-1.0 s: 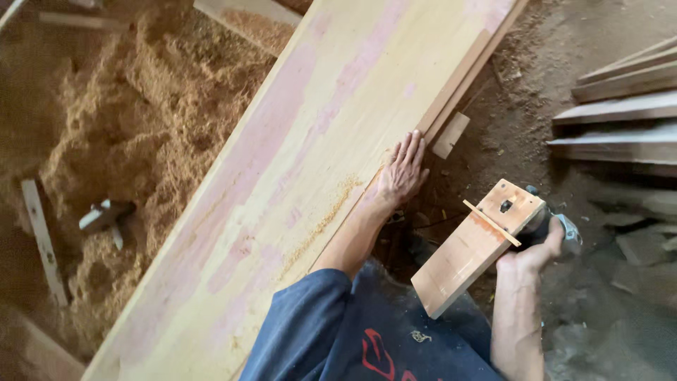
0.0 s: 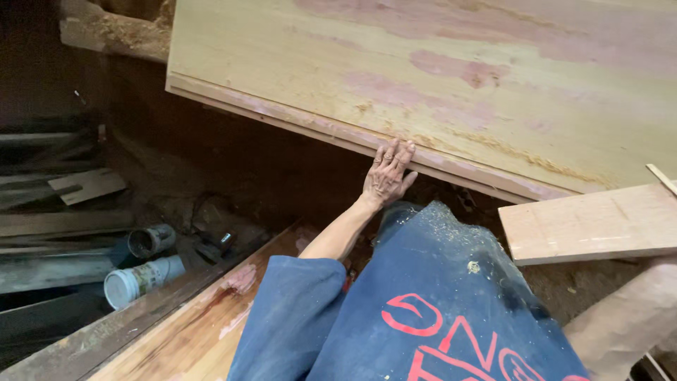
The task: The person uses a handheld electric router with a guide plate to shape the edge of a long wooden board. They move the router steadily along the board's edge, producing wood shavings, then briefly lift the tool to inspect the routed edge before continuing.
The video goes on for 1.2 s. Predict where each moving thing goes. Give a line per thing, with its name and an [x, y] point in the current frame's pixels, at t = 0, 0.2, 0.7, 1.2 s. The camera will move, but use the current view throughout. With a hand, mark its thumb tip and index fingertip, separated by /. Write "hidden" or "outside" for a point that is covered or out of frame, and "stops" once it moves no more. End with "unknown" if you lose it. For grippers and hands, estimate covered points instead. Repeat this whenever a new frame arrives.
electric router with wooden guide plate: [629, 220] [613, 183] [572, 99] [585, 56]
left hand: [415, 176]/[412, 146] [385, 159]/[374, 132] [344, 135]/[319, 117] [374, 112]/[360, 102]
right hand: outside outside/[656, 198] [636, 101]/[601, 97] [660, 41]/[619, 23]

